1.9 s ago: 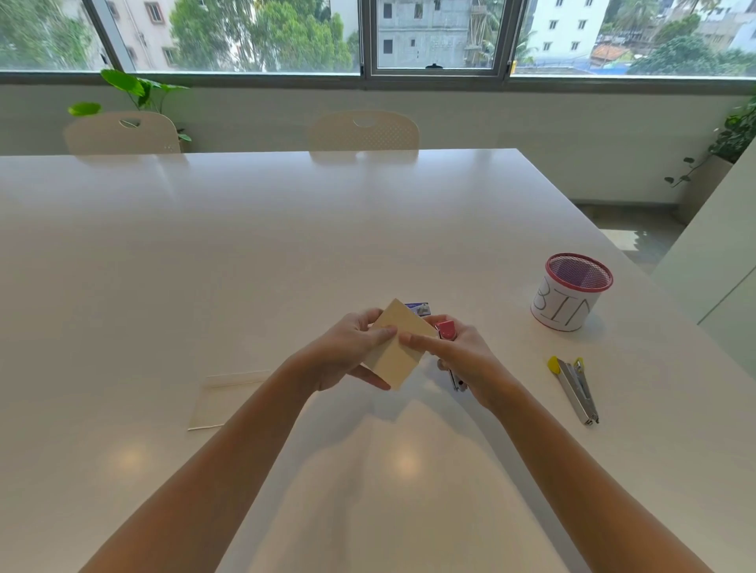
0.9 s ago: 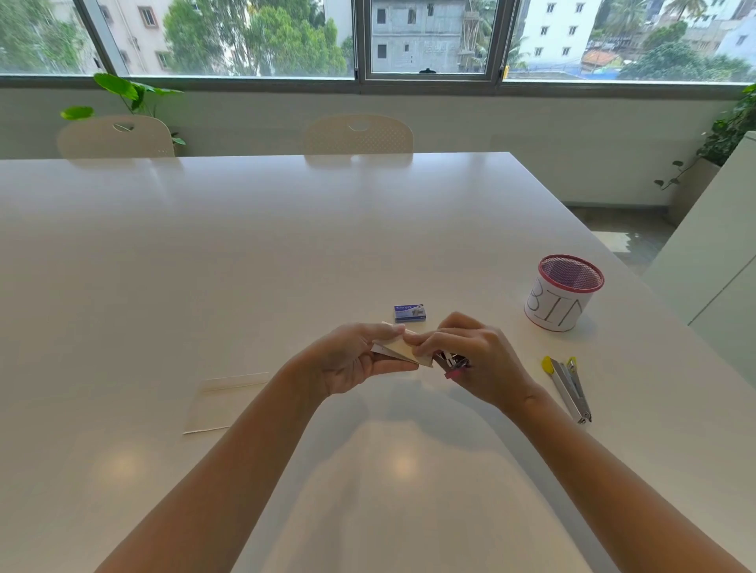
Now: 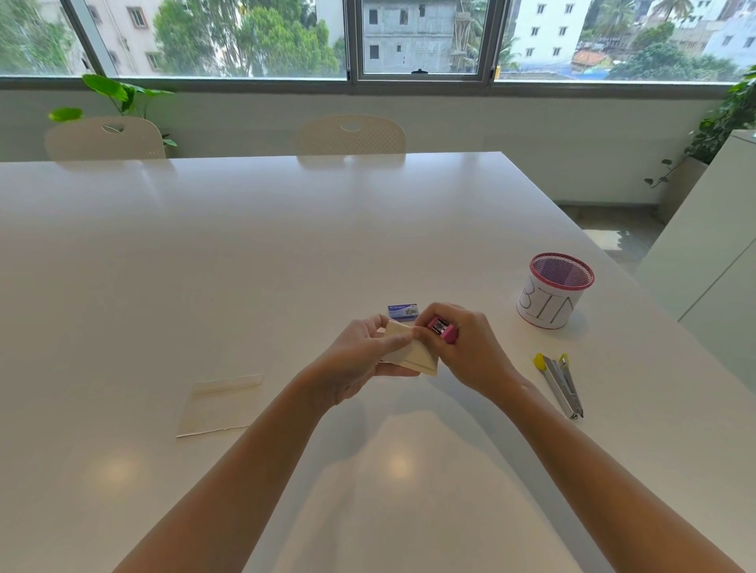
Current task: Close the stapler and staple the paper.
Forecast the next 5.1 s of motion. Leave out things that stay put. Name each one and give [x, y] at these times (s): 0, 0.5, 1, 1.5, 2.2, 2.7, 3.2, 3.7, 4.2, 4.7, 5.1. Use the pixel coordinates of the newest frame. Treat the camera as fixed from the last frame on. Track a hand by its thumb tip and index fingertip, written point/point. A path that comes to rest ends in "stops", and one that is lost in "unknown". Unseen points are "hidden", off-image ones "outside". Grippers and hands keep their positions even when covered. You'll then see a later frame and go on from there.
tan folded paper: [412, 350] [415, 344] [386, 313] [400, 303] [400, 308] [401, 310] [407, 315] [411, 319] [415, 321] [417, 318] [412, 309]
pink-tipped metal stapler: [444, 331] [446, 320] [450, 340] [448, 345] [429, 341] [432, 355] [430, 358] [428, 352] [427, 353] [428, 349] [424, 344]
left hand: [413, 331]/[411, 329] [403, 334]/[406, 334] [378, 323]/[374, 315] [390, 312]/[384, 308] [391, 317]/[380, 315] [394, 319]/[380, 320] [397, 324]/[387, 326] [405, 328]/[394, 328] [411, 330]/[398, 330] [409, 306]/[406, 321] [433, 313]/[433, 318]
right hand: [411, 327]/[416, 331] [415, 318]/[419, 319] [447, 303]/[431, 323] [447, 304]/[403, 331] [405, 346]/[410, 336] [407, 342]/[403, 342] [406, 338]/[398, 343] [433, 316]/[404, 324] [428, 318]/[405, 324] [425, 318]/[404, 329] [422, 312]/[399, 321]

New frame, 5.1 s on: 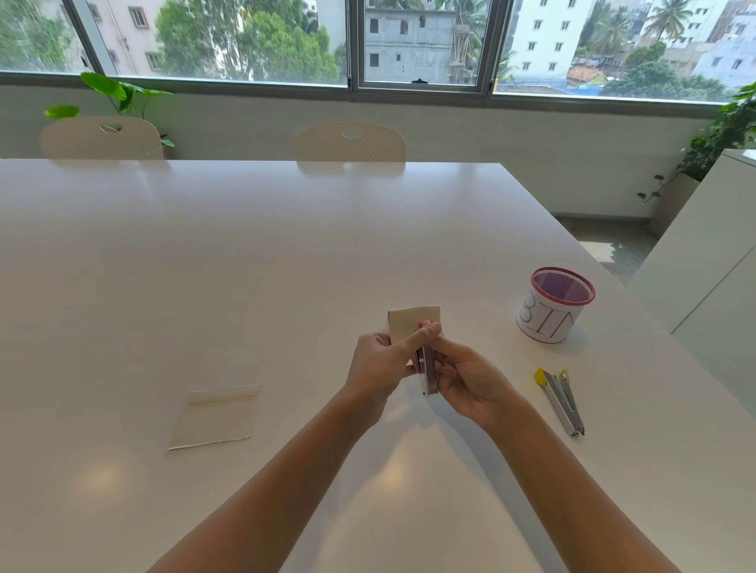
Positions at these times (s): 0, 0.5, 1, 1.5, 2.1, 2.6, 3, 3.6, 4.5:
tan folded paper: [413, 323] [413, 319] [408, 321] [392, 321] [398, 321] [417, 339] [417, 333] [418, 336] [432, 337]
pink-tipped metal stapler: [426, 359] [424, 355] [430, 358] [482, 379] [486, 381] [501, 394] stops
left hand: [435, 327]/[434, 332] [429, 322]/[431, 323] [395, 314]/[411, 315] [376, 314]/[390, 316] [381, 315]/[395, 316] [397, 322]/[412, 332] [399, 312]/[411, 323] [411, 334]/[417, 337] [420, 332]/[427, 336]
right hand: [424, 326]/[400, 333] [419, 323]/[399, 332] [424, 327]/[407, 331] [456, 343]/[475, 353] [463, 360]/[498, 369] [425, 349]/[422, 330] [424, 331]/[418, 326] [428, 334]/[420, 330] [436, 333]/[426, 336]

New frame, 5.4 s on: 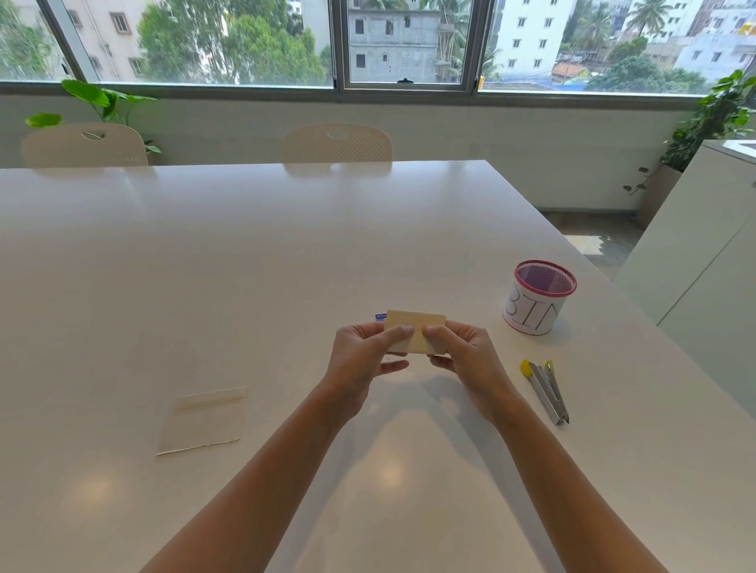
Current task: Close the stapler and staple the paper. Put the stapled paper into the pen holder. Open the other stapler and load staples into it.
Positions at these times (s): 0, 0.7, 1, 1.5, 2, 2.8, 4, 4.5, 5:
tan folded paper: [416, 331] [486, 288] [571, 258] [548, 276] [541, 285] stops
yellow-tipped metal stapler: [547, 391] [547, 391] [547, 391] [547, 391] [547, 391] [547, 391] [526, 370] [468, 341] [430, 342]
left hand: [406, 327]/[411, 330] [396, 320]/[404, 322] [406, 321]/[408, 319] [406, 319]/[408, 317] [372, 314]/[383, 311] [424, 336]/[438, 336] [414, 329]/[429, 330] [411, 332]/[423, 333] [402, 318]/[410, 329]
right hand: [429, 327]/[412, 331] [510, 282]/[517, 274] [594, 244]/[594, 233] [555, 266]/[560, 256] [555, 269]/[557, 264] [528, 354]/[550, 344] [509, 344]/[526, 338] [470, 305]/[455, 317] [439, 313]/[415, 326]

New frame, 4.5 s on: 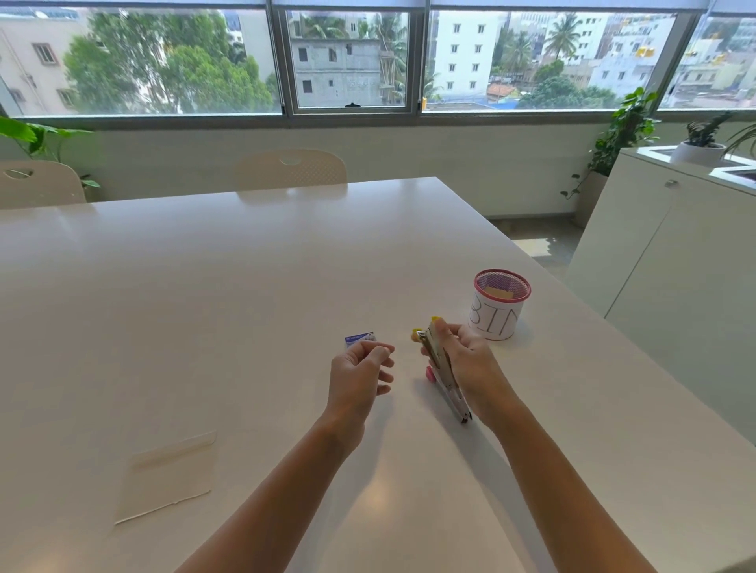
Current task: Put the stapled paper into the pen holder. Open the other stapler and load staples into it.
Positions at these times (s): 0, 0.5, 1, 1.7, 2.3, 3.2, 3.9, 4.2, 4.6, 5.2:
yellow-tipped metal stapler: [437, 356] [402, 361] [404, 363] [379, 362] [356, 341] [366, 360] [375, 328] [389, 335] [374, 374] [369, 384]
left hand: [382, 353]/[393, 352] [371, 339]/[380, 349] [387, 344]/[396, 339] [373, 339]/[365, 339] [349, 327]/[372, 329] [324, 324]/[365, 317] [316, 343]/[326, 337] [340, 350]/[351, 346] [368, 340]/[383, 351] [364, 339]/[379, 342]
right hand: [436, 319]/[423, 332] [407, 330]/[385, 346] [388, 342]/[371, 356] [378, 327]/[368, 350] [357, 324]/[356, 348] [380, 321]/[370, 338] [421, 299]/[410, 303] [419, 282]/[426, 278] [378, 311]/[382, 309] [377, 333]/[364, 330]

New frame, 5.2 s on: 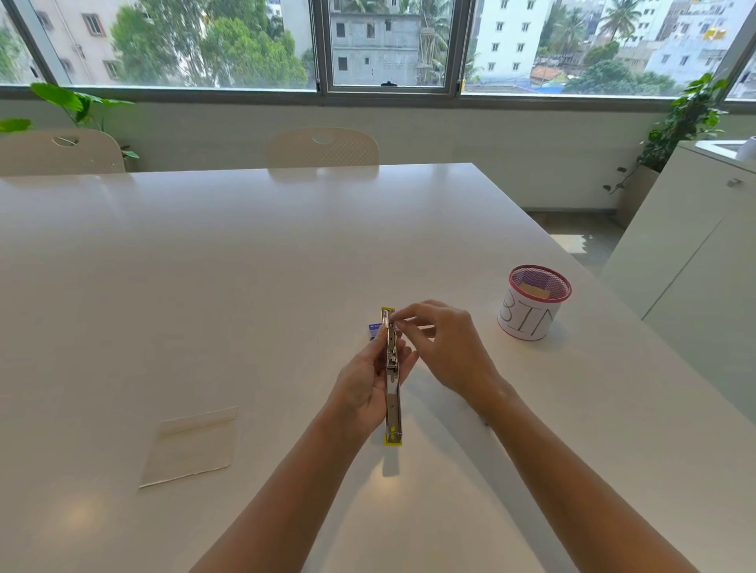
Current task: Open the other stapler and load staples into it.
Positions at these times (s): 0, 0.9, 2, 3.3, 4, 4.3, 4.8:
yellow-tipped metal stapler: [392, 375] [392, 387] [392, 385] [384, 390] [395, 394] [392, 392] [389, 393]
left hand: [389, 328]/[405, 332] [389, 339]/[406, 337] [389, 336]/[403, 339] [381, 338]/[403, 337] [399, 342]/[413, 348] stops
right hand: [404, 324]/[391, 320] [382, 342]/[388, 347] [406, 347]/[388, 340] [382, 368]/[378, 358] [418, 338]/[398, 335] [409, 349]/[393, 345] [424, 343]/[416, 332]

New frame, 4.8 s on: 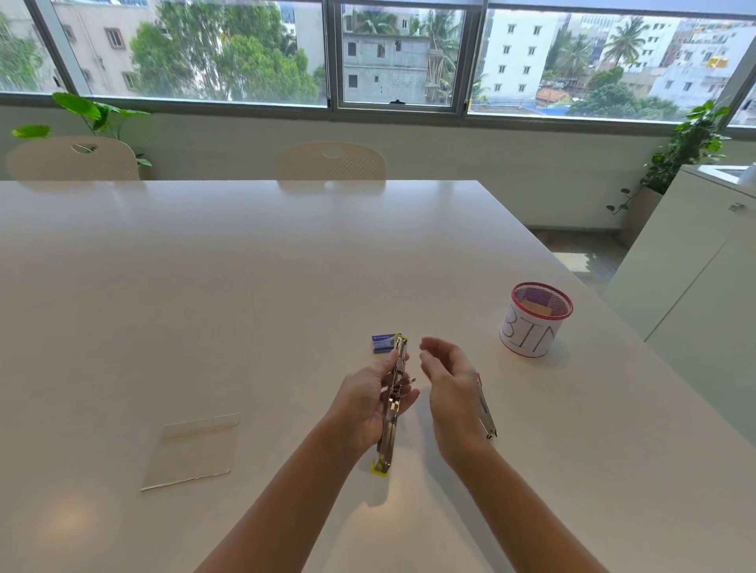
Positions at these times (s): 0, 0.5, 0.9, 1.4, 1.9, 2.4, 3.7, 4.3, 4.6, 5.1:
yellow-tipped metal stapler: [391, 404] [423, 372] [387, 389] [386, 389] [398, 395] [397, 392] [402, 413] [385, 440] [408, 432] [422, 434]
small strip of staples: hidden hidden [429, 388] [459, 364] hidden hidden hidden hidden hidden hidden
left hand: [401, 352]/[414, 360] [429, 363]/[437, 362] [396, 341]/[414, 350] [406, 346]/[419, 349] [419, 362]/[426, 352] [418, 361]/[423, 351] [423, 394]/[427, 372] [395, 409]/[402, 391] [354, 374]/[367, 369] [373, 350]/[364, 331]
right hand: [427, 356]/[420, 345] [418, 372]/[404, 359] [425, 368]/[405, 348] [451, 347]/[435, 331] [518, 294]/[512, 280] [531, 295]/[528, 290] [411, 348]/[408, 353] [373, 371]/[374, 367] [393, 369]/[389, 367] [403, 368]/[400, 370]

